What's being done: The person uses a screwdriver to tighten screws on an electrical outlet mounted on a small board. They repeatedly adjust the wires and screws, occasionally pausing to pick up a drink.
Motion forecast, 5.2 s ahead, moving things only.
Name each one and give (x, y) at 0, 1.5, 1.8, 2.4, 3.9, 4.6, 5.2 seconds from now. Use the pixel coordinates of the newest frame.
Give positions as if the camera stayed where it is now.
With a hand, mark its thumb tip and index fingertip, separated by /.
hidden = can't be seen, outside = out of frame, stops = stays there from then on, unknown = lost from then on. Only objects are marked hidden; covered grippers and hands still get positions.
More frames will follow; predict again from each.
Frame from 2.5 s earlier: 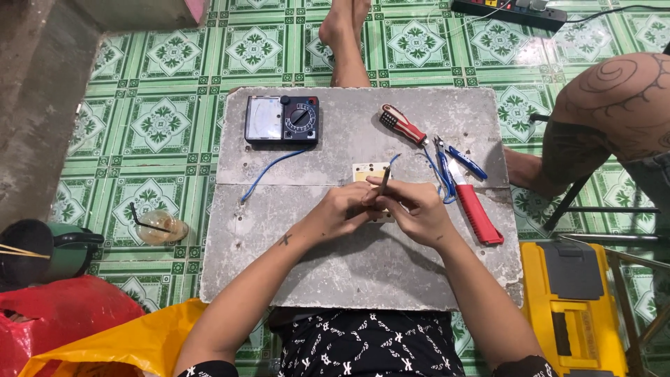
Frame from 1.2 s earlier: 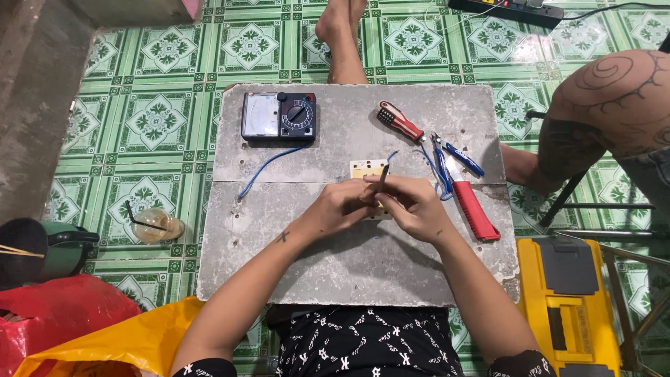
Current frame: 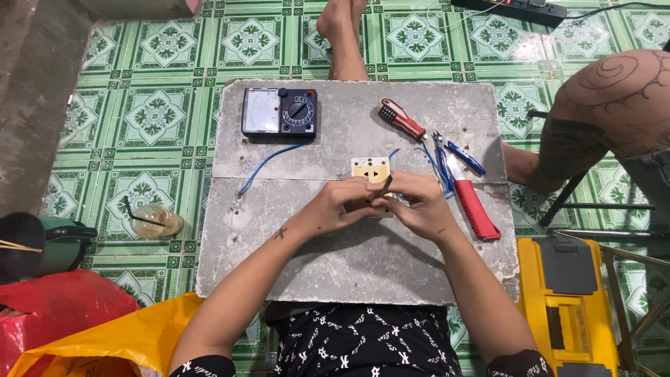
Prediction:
thin dark screwdriver: (385, 187) (397, 168) (403, 164) (402, 167) (394, 170) stops
right hand: (375, 198)/(371, 194) (394, 179)/(384, 158) (399, 174)/(389, 154) (399, 172)/(391, 155) (394, 176)/(384, 160) stops

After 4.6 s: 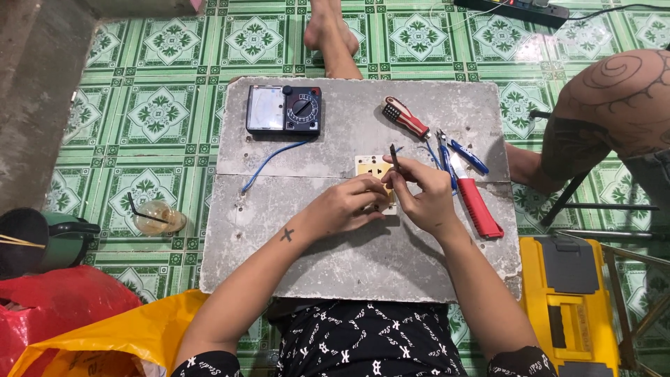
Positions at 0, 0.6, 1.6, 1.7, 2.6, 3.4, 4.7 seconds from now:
thin dark screwdriver: (397, 168) (395, 167) (391, 169) (390, 169) (389, 171) stops

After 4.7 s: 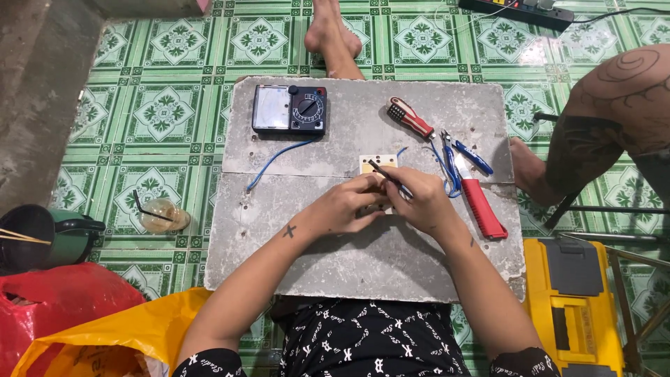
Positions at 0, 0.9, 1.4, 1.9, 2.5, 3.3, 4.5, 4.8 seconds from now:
white and yellow electrical outlet: (379, 184) (379, 184) (378, 183) (378, 184) (381, 183) (384, 221) stops
thin dark screwdriver: (388, 177) (388, 177) (388, 177) (390, 171) (411, 163) (402, 174) (398, 177) (393, 179)
left hand: (384, 215)/(381, 206) (384, 209)/(380, 205) (384, 209)/(380, 204) (365, 175)/(361, 172) (369, 180)/(370, 142) (376, 222)/(381, 188) stops
right hand: (387, 179)/(380, 168) (386, 179)/(380, 168) (385, 180)/(379, 169) (389, 173)/(382, 164) (405, 158)/(401, 151) (393, 173)/(396, 162) (389, 177)/(388, 179) (385, 181)/(380, 180)

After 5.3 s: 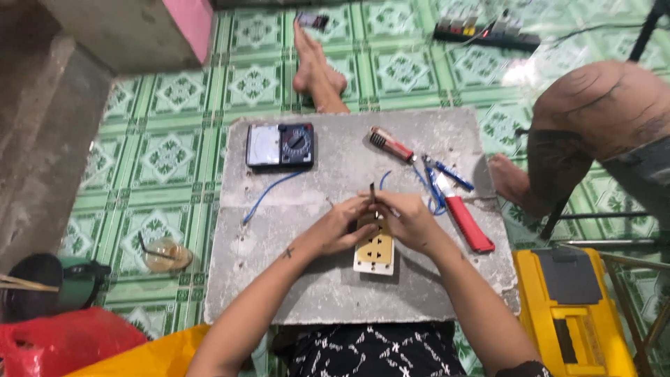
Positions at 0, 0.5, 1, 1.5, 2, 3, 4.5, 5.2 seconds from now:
left hand: (375, 229)/(378, 214) (378, 223)/(375, 228) (376, 221)/(378, 219) (377, 217)/(382, 214) (376, 217)/(379, 214) (375, 215)/(375, 214) (372, 212)/(373, 212) (374, 216)/(370, 213)

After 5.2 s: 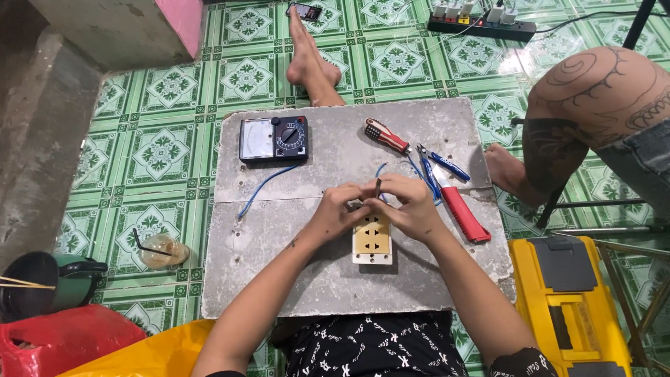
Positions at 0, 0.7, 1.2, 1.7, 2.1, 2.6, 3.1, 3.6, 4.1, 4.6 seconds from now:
thin dark screwdriver: (377, 193) (379, 190) (373, 196) (385, 200) (384, 201) (377, 207) (377, 194) (376, 194) (382, 191) (378, 187)
left hand: (375, 210)/(370, 206) (376, 211)/(372, 206) (379, 239)/(375, 209) (381, 247)/(374, 216) (379, 246)/(373, 218) (380, 244)/(371, 219) (379, 238)/(377, 212) (373, 214)/(379, 204) stops
right hand: (367, 199)/(361, 189) (370, 196)/(366, 190) (373, 196)/(357, 181) (378, 201)/(371, 193) (378, 202)/(373, 199) (369, 208)/(371, 206) (376, 195)/(361, 180) (373, 196)/(365, 191) (373, 200)/(372, 194) (375, 195)/(365, 178)

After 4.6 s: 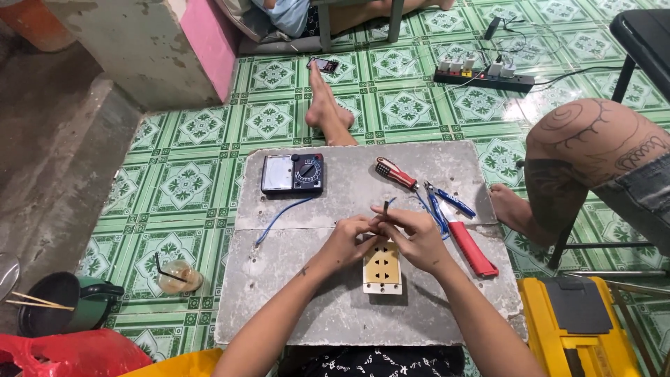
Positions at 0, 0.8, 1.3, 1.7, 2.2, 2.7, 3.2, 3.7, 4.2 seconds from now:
left hand: (379, 241)/(382, 238) (381, 244)/(376, 238) (380, 243)/(380, 236) (380, 241)/(379, 232) (376, 236)/(376, 232) (376, 237)/(379, 234) (383, 247)/(382, 230) (360, 282)/(375, 241) (371, 288)/(373, 245)
right hand: (380, 224)/(372, 207) (379, 227)/(372, 220) (382, 225)/(375, 209) (374, 226)/(367, 214) (375, 224)/(368, 209) (380, 219)/(367, 199) (379, 221)/(371, 205) (378, 221)/(367, 204) (365, 230)/(364, 228)

